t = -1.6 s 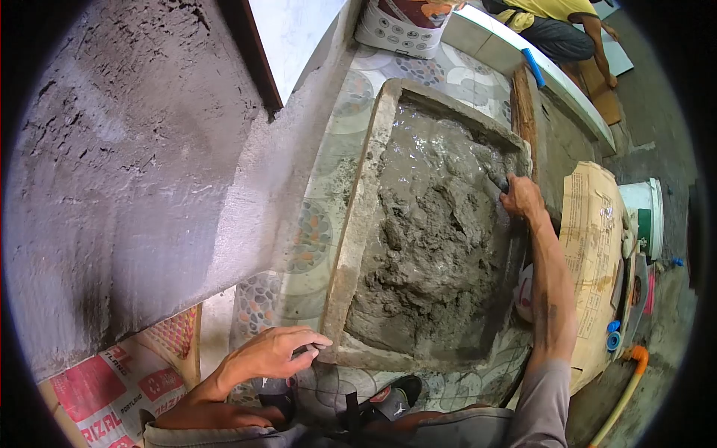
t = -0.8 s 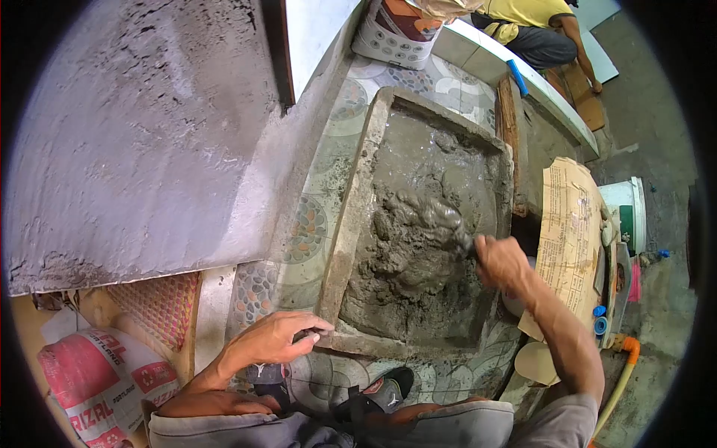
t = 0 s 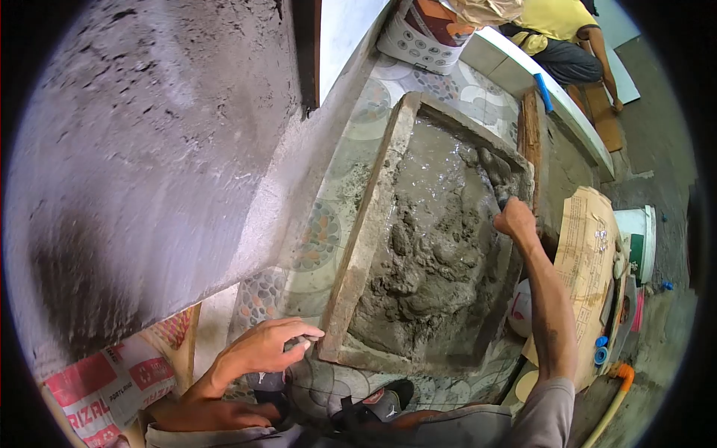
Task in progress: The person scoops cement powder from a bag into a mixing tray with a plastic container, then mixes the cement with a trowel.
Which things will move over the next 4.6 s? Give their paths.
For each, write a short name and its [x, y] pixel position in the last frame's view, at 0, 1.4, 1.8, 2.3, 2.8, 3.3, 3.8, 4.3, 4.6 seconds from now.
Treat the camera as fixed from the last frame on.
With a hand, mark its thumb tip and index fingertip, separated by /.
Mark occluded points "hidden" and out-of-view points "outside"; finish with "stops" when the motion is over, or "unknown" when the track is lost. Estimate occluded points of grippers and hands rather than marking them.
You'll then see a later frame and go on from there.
trowel with dark handle: [500, 190] [473, 201] [478, 276] [472, 288] [512, 292] [499, 319] [492, 332] [489, 337] [452, 342]
left hand: [307, 347]/[320, 335] [317, 347]/[329, 336] [325, 350]/[339, 341] [373, 344]/[401, 331] outside outside/[589, 433] [541, 446]/[577, 433] [538, 447]/[566, 436] outside
right hand: [502, 215]/[509, 211] [488, 212]/[493, 198] [505, 295]/[507, 279] [485, 318]/[491, 310] [505, 321]/[518, 314] [491, 350]/[506, 342] [479, 366]/[495, 358] [474, 368]/[493, 361] [436, 364]/[452, 361]

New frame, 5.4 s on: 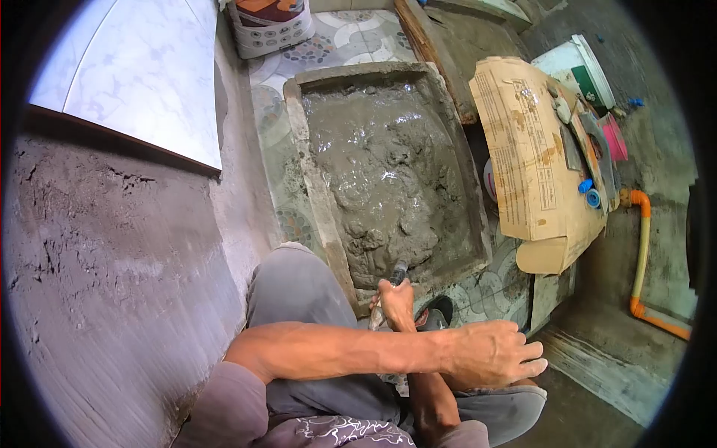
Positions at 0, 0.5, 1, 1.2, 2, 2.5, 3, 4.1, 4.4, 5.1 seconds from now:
trowel with dark handle: [401, 268] [395, 236] [399, 202] [401, 189] [411, 154] [386, 208] [395, 208] [425, 196] [426, 206] [435, 273]
left hand: [516, 376]/[535, 360] [527, 368]/[544, 331] [533, 345]/[561, 319] [534, 339]/[561, 315] [537, 298]/[573, 265] [529, 314]/[566, 293] [532, 314]/[561, 293] [530, 342]/[561, 318] [532, 350]/[565, 335] [521, 373]/[555, 357]
right hand: [381, 281]/[386, 285] [378, 251]/[383, 255] [385, 216]/[385, 224] [389, 204]/[389, 214] [416, 183]/[427, 166] [381, 234]/[396, 221] [395, 234]/[406, 222] [417, 210]/[431, 206] [429, 244]/[442, 230] [422, 297]/[439, 294]

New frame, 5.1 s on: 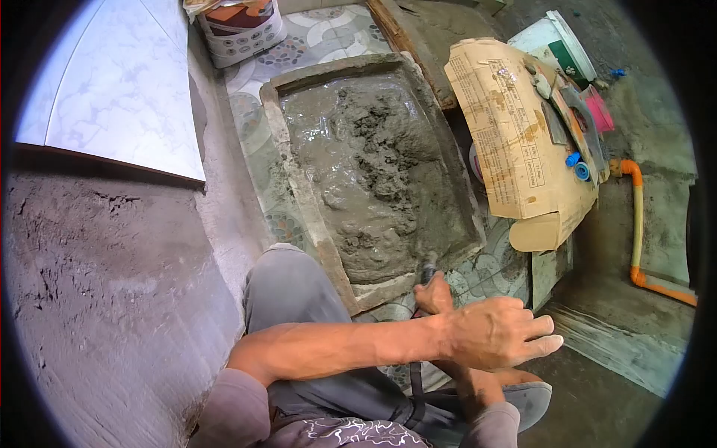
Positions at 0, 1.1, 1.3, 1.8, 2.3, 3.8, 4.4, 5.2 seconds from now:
trowel with dark handle: [429, 261] [369, 141] [352, 158] [345, 175] [378, 196] [415, 253] [417, 215] [404, 165]
left hand: [523, 354]/[556, 335] [530, 313]/[569, 293] [530, 312]/[572, 296] [524, 308]/[562, 288] [525, 318]/[562, 293] [509, 352]/[520, 331] [505, 332]/[523, 310] [513, 339]/[532, 317]
right hand: [419, 286]/[435, 281] [364, 174]/[382, 160] [350, 186]/[362, 166] [355, 205]/[363, 189] [390, 218]/[400, 203] [421, 261]/[429, 245] [437, 219]/[444, 200] [416, 169]/[436, 155]

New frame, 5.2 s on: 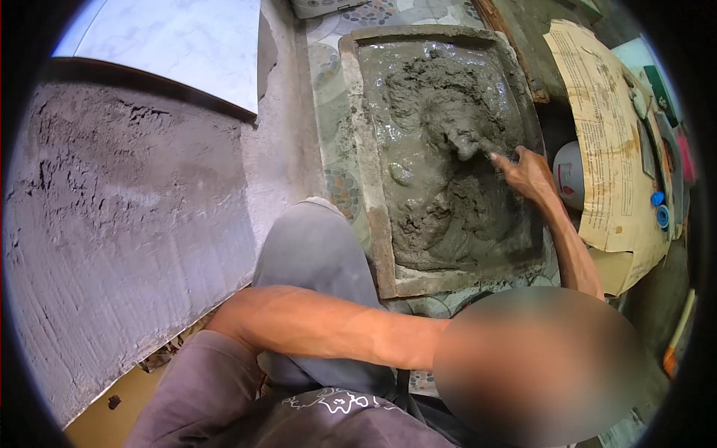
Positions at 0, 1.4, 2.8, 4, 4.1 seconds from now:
trowel with dark handle: [484, 147] [470, 198] [476, 117] [473, 144] [457, 187]
left hand: [548, 395]/[581, 375] [531, 431]/[554, 415] [554, 412]/[602, 388] [551, 401]/[605, 374] [552, 402]/[612, 369]
right hand: [496, 154]/[521, 145] [481, 209]/[498, 192] [480, 120]/[475, 148] [475, 151]/[466, 180] [457, 197]/[458, 224]

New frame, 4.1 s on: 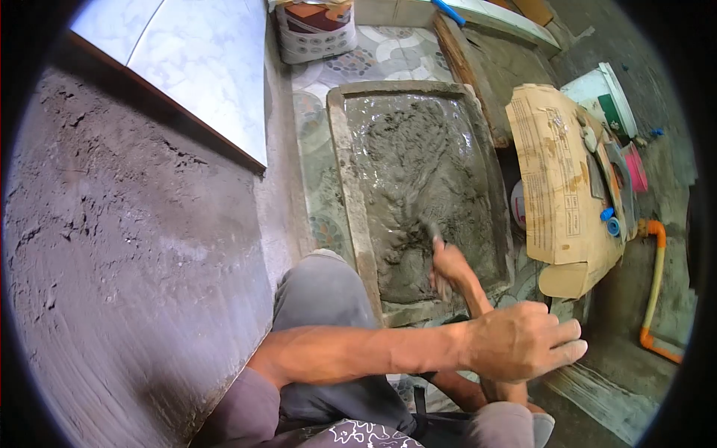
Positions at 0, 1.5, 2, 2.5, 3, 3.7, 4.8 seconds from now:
trowel with dark handle: [432, 230] [454, 235] [411, 196] [432, 214] [468, 158] [454, 219] [459, 193]
left hand: [540, 369]/[576, 338] [534, 375]/[569, 352] [535, 377]/[567, 353] [529, 377]/[566, 345] [535, 379]/[580, 339] [560, 330]/[584, 300] [557, 318]/[582, 292]
right hand: [433, 238]/[434, 260] [456, 244]/[448, 264] [412, 201]/[410, 230] [437, 219]/[436, 241] [479, 180]/[500, 177] [483, 251]/[483, 232] [473, 228]/[480, 213]

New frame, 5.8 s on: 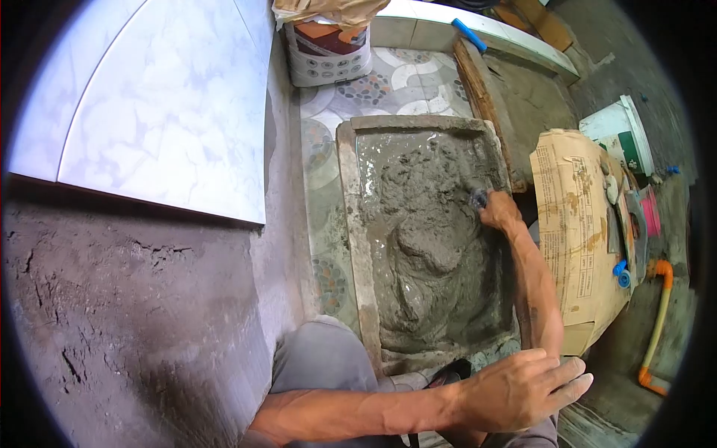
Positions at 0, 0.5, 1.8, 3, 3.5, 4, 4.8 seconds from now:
trowel with dark handle: [476, 197] [458, 243] [466, 233] [479, 341] [494, 252] [480, 182] [454, 232]
left hand: [551, 399]/[581, 371] [553, 397]/[583, 372] [549, 396]/[580, 368] [534, 447]/[572, 415] [546, 432]/[577, 411] [560, 391]/[586, 355] [552, 388]/[581, 360]
right hand: [484, 209]/[492, 199] [478, 264]/[485, 249] [478, 255]/[483, 244] [499, 362]/[505, 352] [500, 284]/[513, 273] [487, 195]/[495, 186] [467, 243]/[472, 229]

